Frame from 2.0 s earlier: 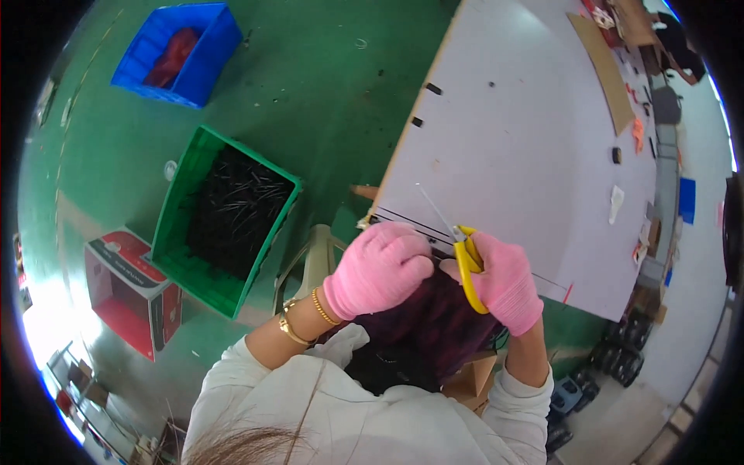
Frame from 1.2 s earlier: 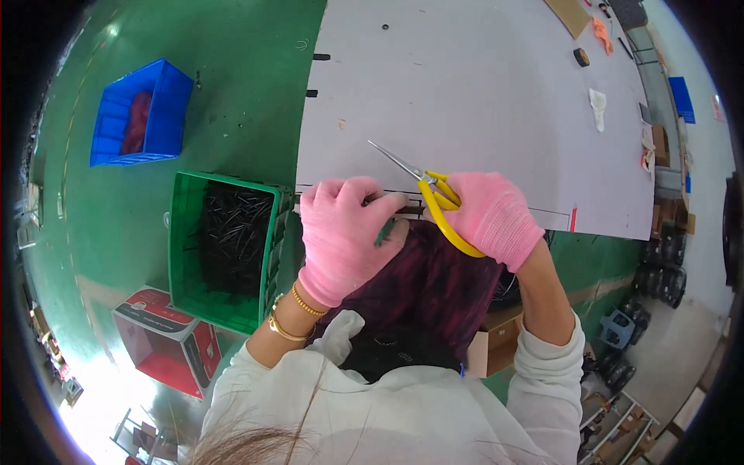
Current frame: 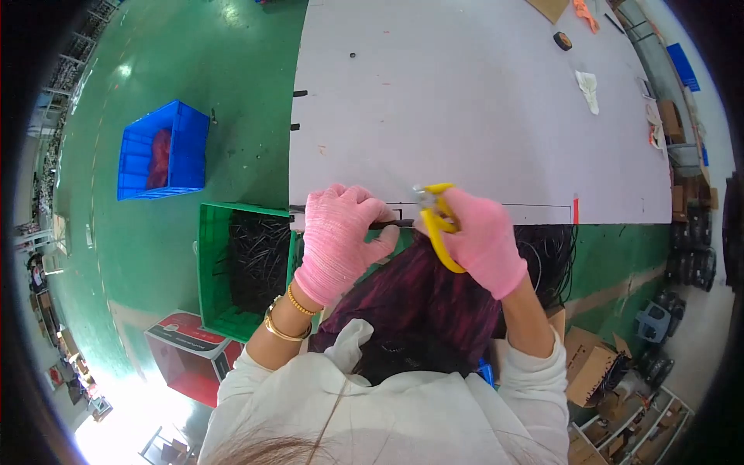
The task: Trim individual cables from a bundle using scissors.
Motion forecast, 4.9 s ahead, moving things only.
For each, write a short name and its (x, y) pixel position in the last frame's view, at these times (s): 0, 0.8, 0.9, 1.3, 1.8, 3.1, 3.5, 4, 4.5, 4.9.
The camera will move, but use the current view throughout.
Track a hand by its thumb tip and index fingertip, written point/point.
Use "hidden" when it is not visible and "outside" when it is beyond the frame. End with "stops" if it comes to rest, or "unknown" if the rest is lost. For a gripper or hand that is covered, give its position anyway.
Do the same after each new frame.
yellow-handled scissors: (427, 201) (409, 288) (408, 288) (412, 290) (414, 300) (362, 205) (366, 205) (362, 206) (438, 191) (413, 190)
bundle of black cables: (403, 223) (435, 240) (434, 240) (438, 242) (459, 242) (320, 219) (325, 218) (321, 221) (405, 221) (400, 219)
left hand: (383, 230)/(383, 219) (386, 253)/(384, 246) (386, 253)/(384, 248) (386, 256)/(400, 234) (395, 267)/(432, 251) (374, 259)/(372, 255) (375, 257)/(377, 250) (372, 252)/(368, 243) (369, 240)/(377, 222) (374, 235)/(375, 221)
right hand: (423, 219)/(445, 210) (386, 305)/(397, 307) (385, 306)/(397, 308) (400, 301)/(397, 308) (394, 320)/(403, 322) (369, 227)/(382, 212) (373, 225)/(384, 210) (372, 227)/(381, 210) (435, 218)/(454, 213) (421, 215)/(446, 205)

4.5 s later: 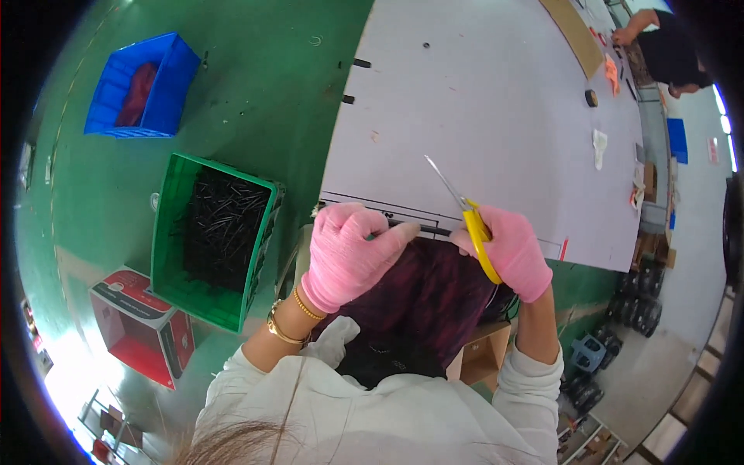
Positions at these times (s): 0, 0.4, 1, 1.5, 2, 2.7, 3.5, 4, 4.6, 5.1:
yellow-handled scissors: (466, 208) (443, 200) (432, 198) (430, 197) (436, 220) (406, 295) (411, 297) (498, 310) (430, 231) (412, 210)
bundle of black cables: (432, 230) (427, 227) (425, 228) (424, 227) (419, 229) (460, 259) (469, 261) (490, 267) (392, 231) (337, 204)
left hand: (392, 242)/(414, 228) (398, 238)/(407, 225) (414, 234)/(423, 221) (411, 233)/(419, 220) (411, 234)/(415, 225) (416, 261)/(415, 257) (424, 269)/(450, 248) (432, 283)/(455, 270) (251, 249)/(248, 234) (399, 249)/(395, 238)
right hand: (459, 234)/(475, 232) (447, 228)/(468, 222) (445, 225)/(460, 221) (445, 224)/(458, 221) (447, 238)/(455, 226) (389, 307)/(393, 310) (398, 308)/(396, 312) (461, 296)/(480, 280) (414, 249)/(448, 243) (411, 235)/(424, 220)

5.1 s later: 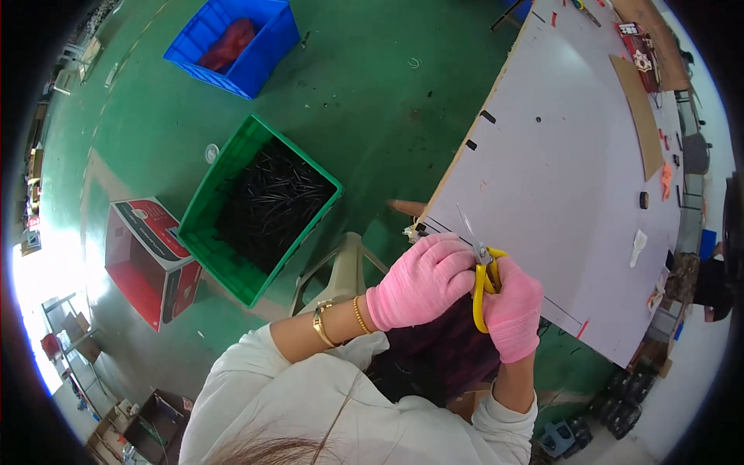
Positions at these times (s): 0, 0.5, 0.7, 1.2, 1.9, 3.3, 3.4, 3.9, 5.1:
yellow-handled scissors: (482, 256) (483, 255) (482, 260) (515, 264) (505, 254) (485, 342) (454, 338) (446, 332) (508, 327)
bundle of black cables: (421, 228) (423, 231) (421, 229) (485, 276) (492, 276) (504, 292) (508, 304) (511, 322) (484, 319)
left hand: (463, 286)/(465, 276) (462, 287)/(466, 274) (458, 283)/(468, 273) (440, 270)/(469, 269) (482, 277)/(493, 272) (473, 278)/(479, 273) (475, 291)/(481, 286) (474, 312)/(479, 308) (424, 313)/(458, 307)
right hand: (475, 277)/(489, 267) (474, 277)/(489, 267) (474, 279)/(495, 273) (504, 284)/(522, 286) (501, 272)/(518, 281) (469, 344)/(477, 343) (432, 347)/(443, 347) (420, 340)/(428, 340) (492, 325)/(510, 325)

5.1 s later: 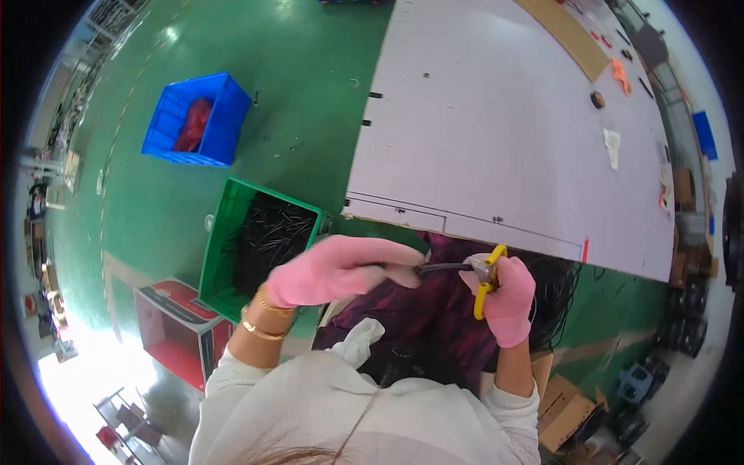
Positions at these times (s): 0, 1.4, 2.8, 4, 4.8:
yellow-handled scissors: (485, 271) (416, 212) (450, 205) (443, 203) (442, 203)
bundle of black cables: (444, 267) (368, 213) (443, 228) stops
left hand: (369, 273)/(405, 260) (409, 255)/(407, 243) (428, 234)/(439, 222) stops
right hand: (468, 275)/(483, 267) (417, 234)/(430, 220) (454, 226)/(480, 224) (456, 225)/(472, 223) (457, 226)/(473, 224)

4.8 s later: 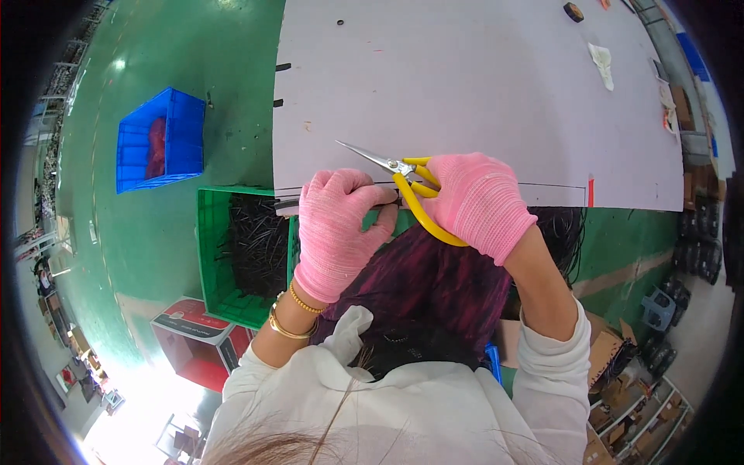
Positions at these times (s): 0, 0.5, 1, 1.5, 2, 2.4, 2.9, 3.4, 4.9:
yellow-handled scissors: (400, 169) (398, 170) (479, 204) (415, 280) (410, 280) (410, 287) (429, 304) (461, 224) (360, 184)
bundle of black cables: (400, 201) (398, 201) (412, 211) (437, 234) (438, 238) (444, 243) (468, 241) (419, 232) (316, 198)
left hand: (382, 210)/(390, 192) (384, 208)/(388, 192) (375, 217)/(374, 209) (386, 247)/(383, 240) (384, 252)/(383, 243) (384, 260)/(409, 233) (382, 270)/(432, 256) (265, 261)/(281, 240) (368, 236)/(355, 228)
right hand: (422, 193)/(444, 185) (420, 194)/(439, 183) (439, 217)/(463, 212) (392, 303)/(404, 299) (391, 297)/(399, 298) (398, 300)/(400, 305) (408, 312)/(418, 315) (436, 245)/(465, 236) (371, 209)/(383, 192)

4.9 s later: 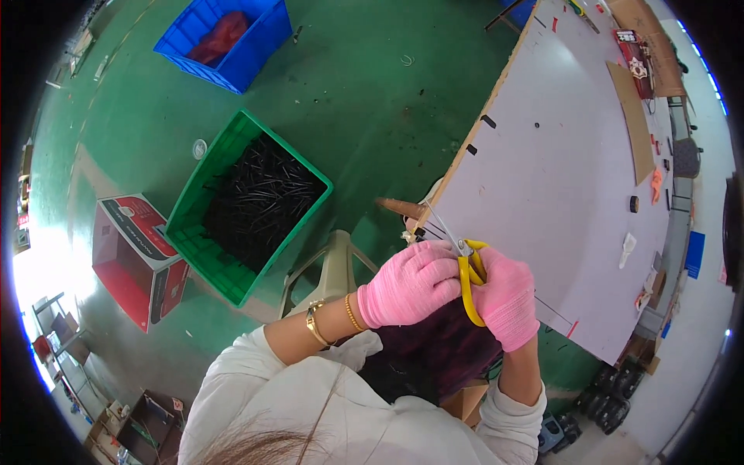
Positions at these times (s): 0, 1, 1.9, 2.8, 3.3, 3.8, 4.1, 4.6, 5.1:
yellow-handled scissors: (464, 249) (503, 267) (492, 258) (521, 290) (434, 331) (437, 332) (439, 334) (451, 360) (511, 323)
bundle of black cables: (420, 234) (476, 279) (475, 279) (487, 288) (501, 318) (501, 319) (509, 323) (522, 332) (484, 307)
left hand: (448, 292)/(453, 285) (443, 276)/(467, 273) unknown
right hand: (462, 273)/(478, 266) (492, 285)/(513, 289) (492, 280)/(501, 276) (496, 303)/(513, 307) (412, 341)/(416, 339) (411, 340)/(420, 341) (412, 344)/(423, 346) (432, 355)/(440, 356) (488, 321)/(508, 324)

